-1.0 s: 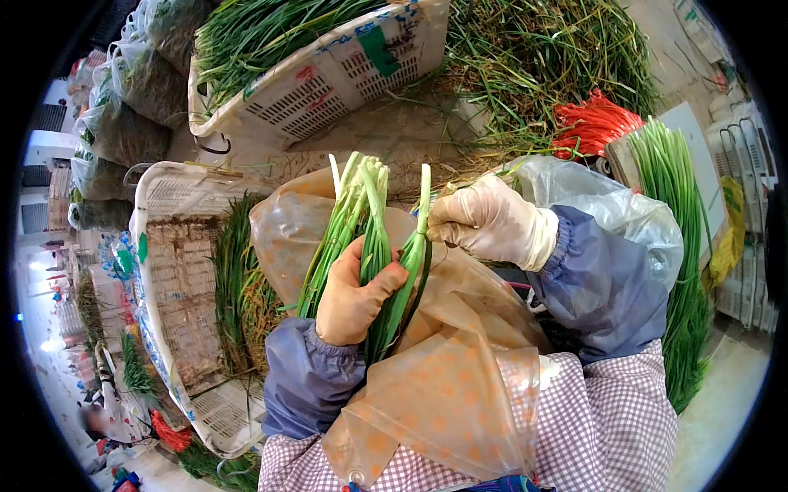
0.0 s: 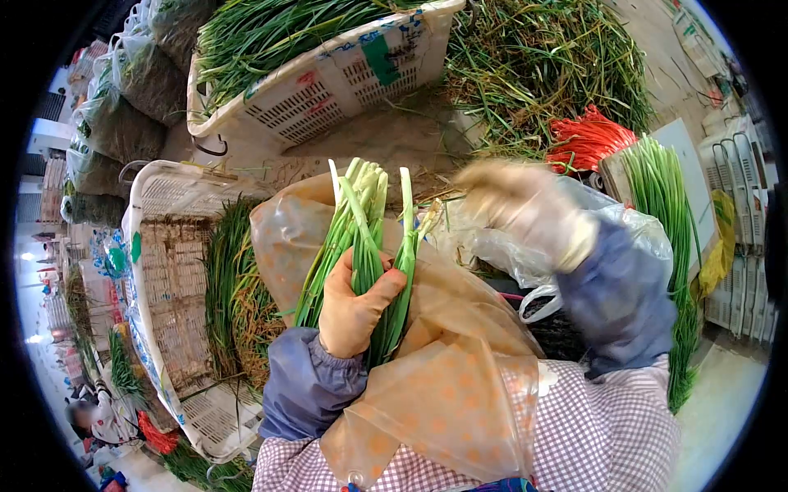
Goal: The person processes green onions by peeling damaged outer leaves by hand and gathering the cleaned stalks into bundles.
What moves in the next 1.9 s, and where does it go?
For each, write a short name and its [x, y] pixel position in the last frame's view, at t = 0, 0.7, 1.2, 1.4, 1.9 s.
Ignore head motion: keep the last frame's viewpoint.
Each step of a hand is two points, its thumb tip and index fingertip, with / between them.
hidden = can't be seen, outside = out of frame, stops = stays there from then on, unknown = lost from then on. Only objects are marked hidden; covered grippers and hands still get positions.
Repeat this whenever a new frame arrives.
green onion with withered sheath: [421, 234] [416, 239] [397, 250] [403, 247] [380, 265]
left hand: [400, 276]/[388, 265] [406, 281]/[394, 264] [384, 273]/[383, 264] [382, 265]/[402, 259] [371, 261]/[394, 263]
right hand: [476, 210]/[461, 184] [473, 174]/[474, 143] [646, 97]/[645, 86] [484, 210]/[468, 209] [384, 261]/[372, 255]

